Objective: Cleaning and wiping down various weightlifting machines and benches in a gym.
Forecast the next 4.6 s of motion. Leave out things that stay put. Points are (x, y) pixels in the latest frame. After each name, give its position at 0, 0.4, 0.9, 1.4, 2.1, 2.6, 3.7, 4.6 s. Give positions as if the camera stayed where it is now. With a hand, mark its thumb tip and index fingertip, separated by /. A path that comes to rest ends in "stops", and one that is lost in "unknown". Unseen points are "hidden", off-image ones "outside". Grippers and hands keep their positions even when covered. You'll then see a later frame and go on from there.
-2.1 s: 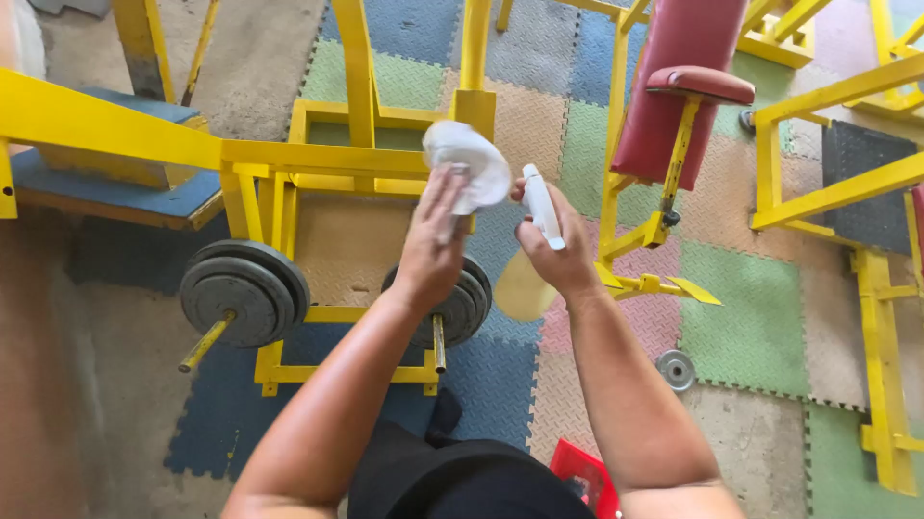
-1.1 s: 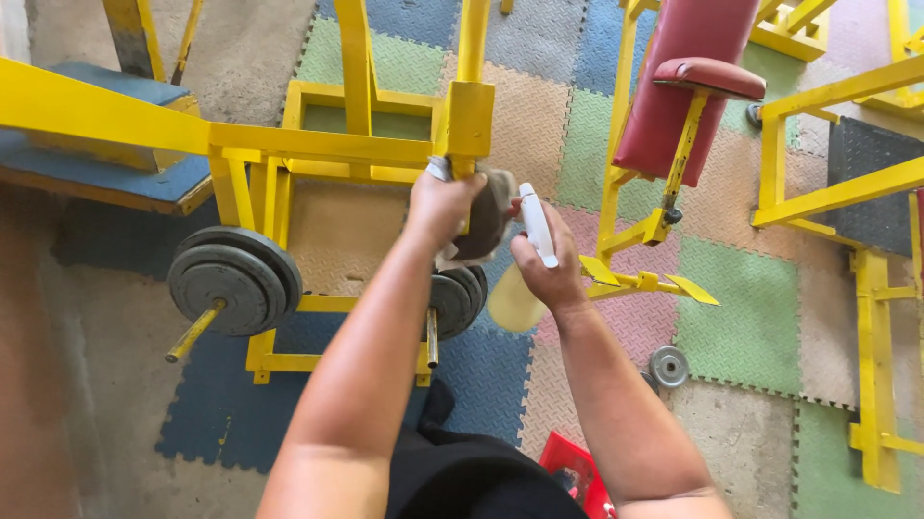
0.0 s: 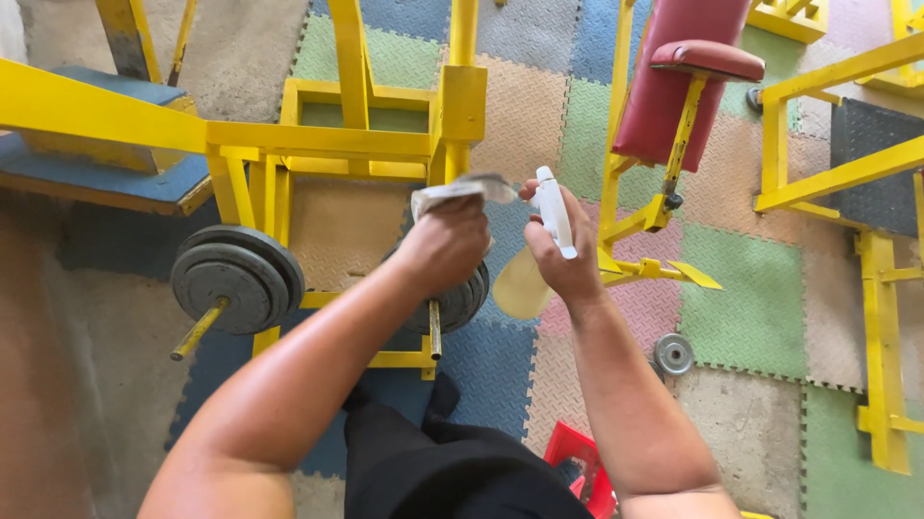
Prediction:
white cleaning cloth: (459, 195) (478, 182) (335, 268) (193, 166) (272, 162) (176, 138) (263, 109) (321, 212)
spray bottle with white trigger: (537, 255) (536, 258) (477, 270) (354, 274) (330, 266) (338, 251) (302, 258) (271, 328)
left hand: (474, 248)/(469, 243) (492, 240)/(513, 222) (292, 255)/(302, 248) (240, 190)/(231, 169) (268, 139)/(281, 138) (181, 133)/(183, 116) (293, 142)/(280, 83) (319, 232)/(323, 197)
right hand: (536, 225)/(530, 189) (537, 229)/(529, 193) (464, 243)/(445, 210) (338, 249)/(316, 216) (310, 242)/(289, 209) (322, 228)/(301, 193) (302, 227)/(303, 182) (273, 305)/(283, 265)

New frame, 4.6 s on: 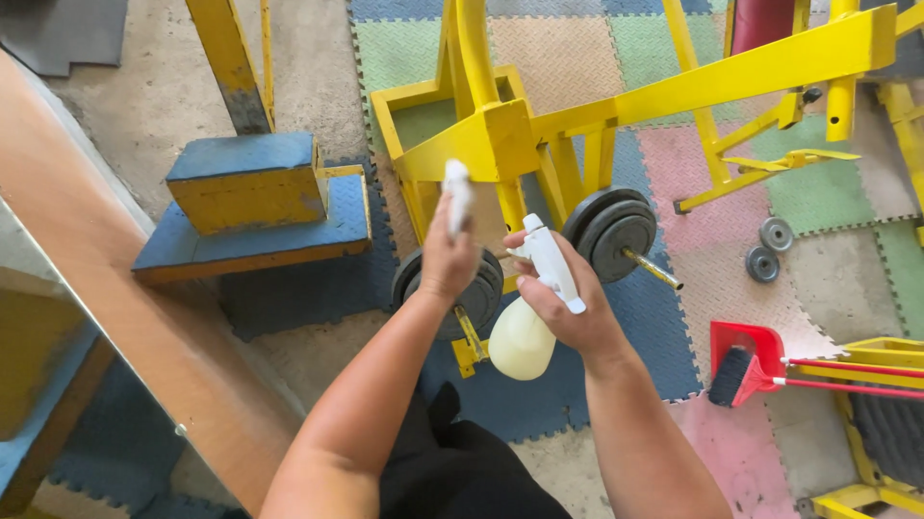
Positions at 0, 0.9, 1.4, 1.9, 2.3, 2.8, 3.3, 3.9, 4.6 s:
white cleaning cloth: (458, 196) (452, 212) (457, 181) (436, 159) (305, 78) (380, 44) (403, 40) (363, 83) hidden
spray bottle with white trigger: (534, 306) (487, 324) (483, 324) (477, 303) (469, 262) (477, 150) (490, 135) (461, 113) (470, 132)
left hand: (467, 216)/(450, 182) (442, 204)/(469, 202) (467, 186)/(436, 164) (443, 170)/(419, 146) (268, 58)/(305, 48) (325, 13)/(376, 9) outside (401, 115)/(402, 73) unknown
right hand: (527, 284)/(516, 245) (484, 281)/(489, 262) (490, 292)/(491, 256) (479, 274)/(477, 234) (459, 229)/(448, 184) (456, 118)/(433, 79) (469, 107)/(447, 70) (444, 86)/(413, 45) (454, 103)/(424, 53)

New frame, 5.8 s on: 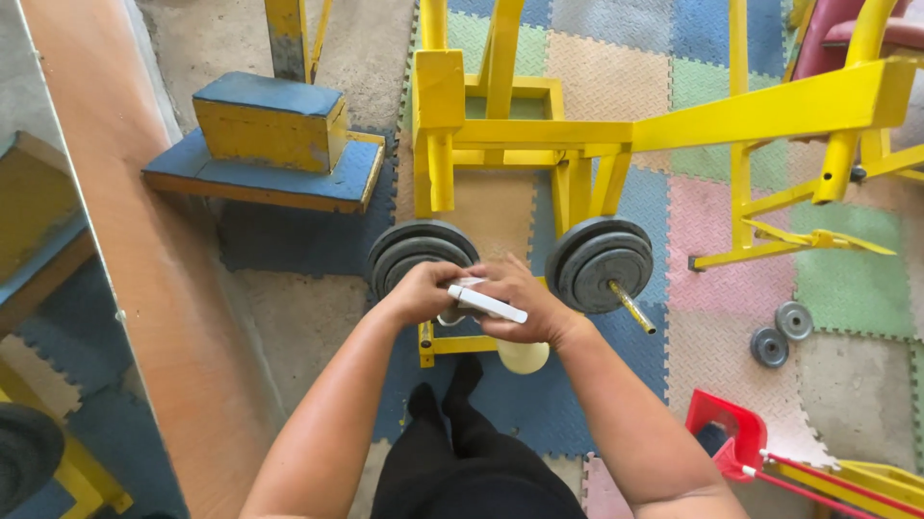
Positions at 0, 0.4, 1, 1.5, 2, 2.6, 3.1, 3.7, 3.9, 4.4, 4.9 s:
white cleaning cloth: (456, 296) (487, 240) (481, 304) (394, 256) (418, 248) (407, 246) (403, 216) (375, 182) (400, 173) (411, 209) (411, 153)
spray bottle with white trigger: (508, 326) (506, 297) (427, 359) (388, 324) (380, 299) (372, 301) (381, 270) (382, 235) stops
left hand: (462, 300)/(470, 287) (497, 324)/(492, 269) (446, 349)/(406, 308) (398, 322)/(370, 287) (390, 301)/(382, 258) (381, 302)/(382, 269) (388, 271)/(384, 236) (394, 238)/(382, 207) stops
right hand: (487, 320)/(458, 292) (501, 280)/(506, 254) (494, 292)/(497, 272) (410, 268)/(402, 260) (411, 243)/(428, 235) (422, 230)/(416, 236) (411, 219)/(414, 205) (392, 193)/(382, 181) (420, 186)/(413, 180) (422, 218)/(418, 211) (422, 161)/(416, 156)

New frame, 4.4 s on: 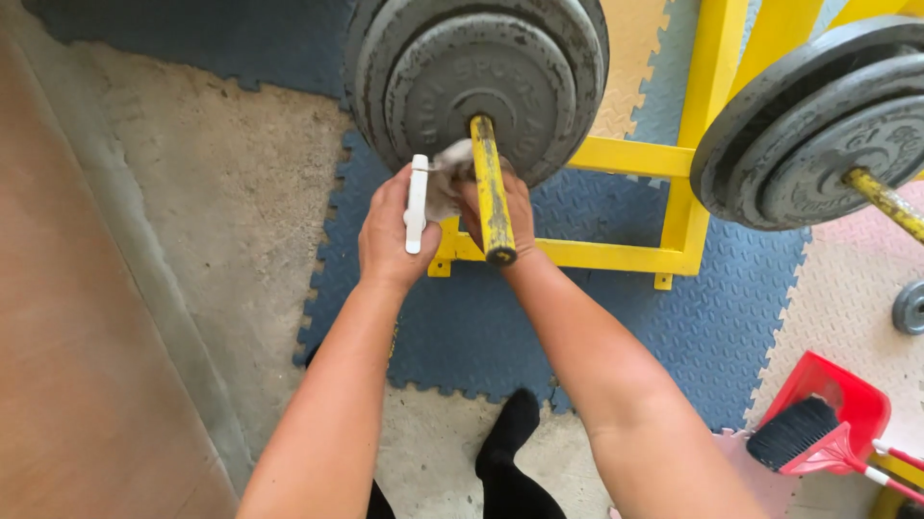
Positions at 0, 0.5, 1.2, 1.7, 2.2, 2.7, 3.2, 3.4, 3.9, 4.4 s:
white cleaning cloth: (452, 176) (461, 65) (425, 74) (420, 113) (421, 91) (481, 207) (566, 109) (495, 95) (527, 104) (536, 120)
spray bottle with white trigger: (413, 221) (408, 231) (395, 226) (395, 211) (397, 209) (415, 247) (415, 249) (419, 239) (405, 257) (382, 251)
left hand: (432, 226)/(411, 166) (435, 230)/(414, 178) (417, 222)/(389, 169) (419, 209)/(394, 149) (416, 210)/(404, 144) (429, 243)/(410, 186) (428, 242)/(410, 187) (433, 242)/(415, 181) (431, 254)/(413, 198) (411, 246)/(404, 186)
right hand: (472, 194)/(466, 181) (483, 85)/(471, 74) (454, 99)/(446, 95) (412, 170)/(418, 133) (419, 136)/(409, 106) (483, 227)/(464, 204) (586, 124)/(588, 105) (508, 118)/(497, 97) (512, 137)/(520, 109) (556, 130)/(539, 126)

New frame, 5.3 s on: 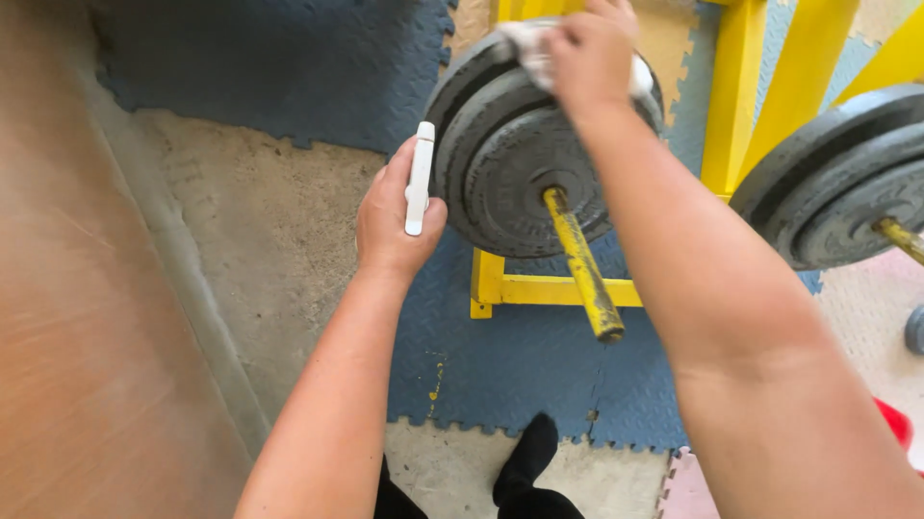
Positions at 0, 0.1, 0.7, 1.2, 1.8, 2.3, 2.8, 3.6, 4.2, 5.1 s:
white cleaning cloth: (563, 55) (496, 82) (403, 201) (583, 231) (474, 196) (677, 227) (780, 152) (722, 158) (767, 150) (780, 180)
spray bottle with white trigger: (413, 196) (405, 203) (352, 274) (403, 299) (434, 304) (583, 330) (696, 258) (711, 251) (697, 248) (678, 261)
left hand: (430, 203)/(416, 137) (424, 206)/(406, 142) (377, 264)/(349, 212) (425, 298)/(423, 247) (451, 308)/(444, 260) (595, 325)/(602, 279) (706, 258)/(727, 211) (728, 252)/(733, 204) (711, 249)/(722, 208) (690, 265)/(697, 224)
right hand: (553, 43)/(561, 46) (484, 72)/(488, 72) (389, 248)/(377, 214) (557, 246)/(561, 232) (475, 222)/(478, 212) (675, 262)/(698, 236) (776, 176)/(769, 169) (707, 204)/(703, 169) (740, 177)/(782, 141) (719, 208)/(766, 187)

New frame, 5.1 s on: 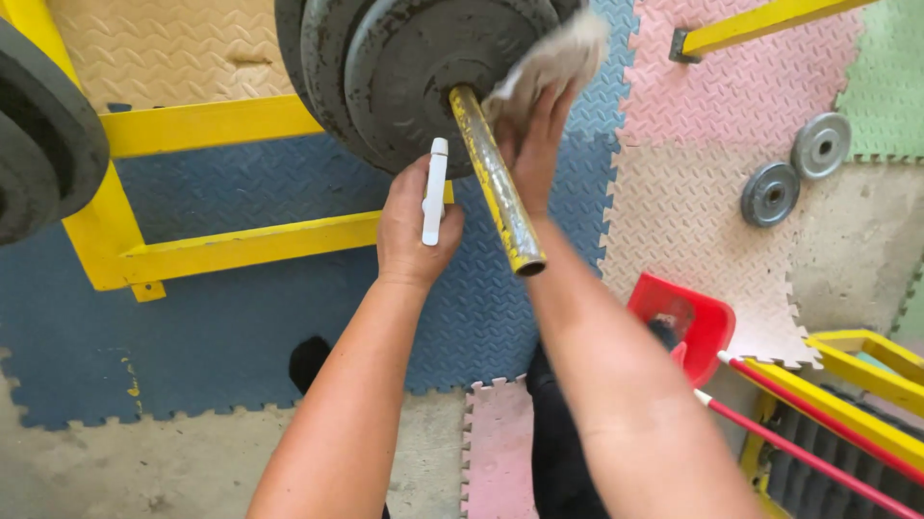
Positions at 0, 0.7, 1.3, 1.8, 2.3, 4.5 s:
white cleaning cloth: (549, 69) (339, 49) (471, 107) (340, 64) (347, 30) outside
spray bottle with white trigger: (430, 206) (279, 215) (313, 257) (317, 243) (307, 181) (252, 215)
left hand: (449, 207)/(437, 156) (298, 214)/(264, 160) (329, 248)/(304, 205) (331, 236)/(300, 188) (355, 165)/(334, 95) (272, 208)/(241, 156)
right hand: (498, 124)/(533, 84) (279, 88)/(263, 26) (463, 153)/(434, 131) (339, 85)/(285, 56) (370, 47)/(371, 39) outside

